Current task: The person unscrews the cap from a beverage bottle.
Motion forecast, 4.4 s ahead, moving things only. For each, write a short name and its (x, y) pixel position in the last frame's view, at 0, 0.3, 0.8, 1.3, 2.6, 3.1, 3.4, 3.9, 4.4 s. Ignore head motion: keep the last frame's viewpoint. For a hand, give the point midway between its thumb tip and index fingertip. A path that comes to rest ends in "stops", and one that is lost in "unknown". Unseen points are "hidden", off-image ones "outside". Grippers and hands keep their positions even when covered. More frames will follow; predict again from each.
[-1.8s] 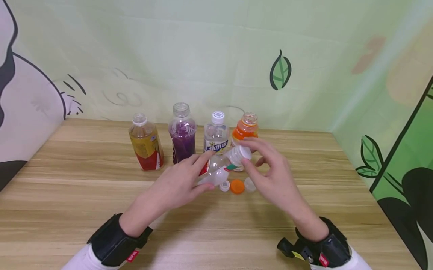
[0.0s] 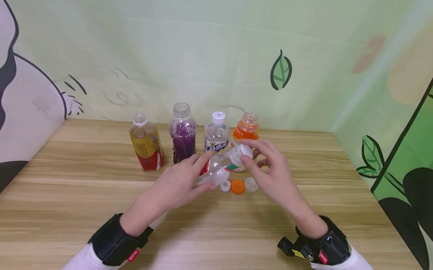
clear bottle with green neck label: (216, 170) (216, 169) (212, 167) (212, 166) (212, 166) (212, 167) (212, 168) (222, 174) (226, 173)
wide white bottle cap: (246, 151) (247, 151) (250, 149) (256, 150) (263, 185) (263, 184) hidden hidden hidden
right hand: (237, 149) (239, 150) (242, 148) (248, 148) (260, 180) (255, 176) (241, 170) (223, 172) (221, 171)

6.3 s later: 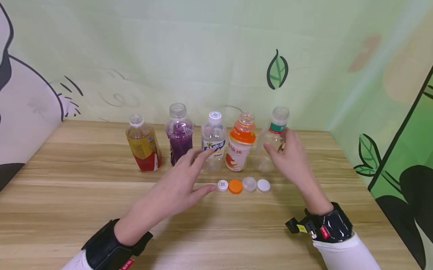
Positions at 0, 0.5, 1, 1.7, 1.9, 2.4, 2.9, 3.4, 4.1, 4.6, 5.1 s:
clear bottle with blue and white label: (214, 142) (214, 142) (214, 142) (214, 142) (214, 142) (214, 142) (217, 143) (217, 145) (215, 147) (214, 151) (211, 159)
left hand: (213, 165) (212, 165) (207, 160) (208, 146) (209, 144) (211, 137) (213, 136) (213, 138) (212, 137) (213, 145) (211, 154)
right hand: (265, 137) (265, 139) (271, 130) (265, 129) (259, 133) (251, 140) (249, 142) (246, 144) (241, 148) (236, 150) (226, 156)

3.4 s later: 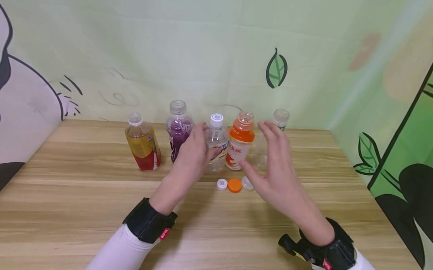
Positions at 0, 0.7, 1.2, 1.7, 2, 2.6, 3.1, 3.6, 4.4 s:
clear bottle with blue and white label: (216, 144) (214, 146) (213, 150) (210, 158) (210, 164) (215, 173) stops
left hand: (212, 137) (211, 136) (212, 144) (210, 153) (212, 158) (217, 166) (213, 167) stops
right hand: (245, 143) (239, 147) (235, 149) (225, 155) (224, 153) (224, 157) (226, 158) stops

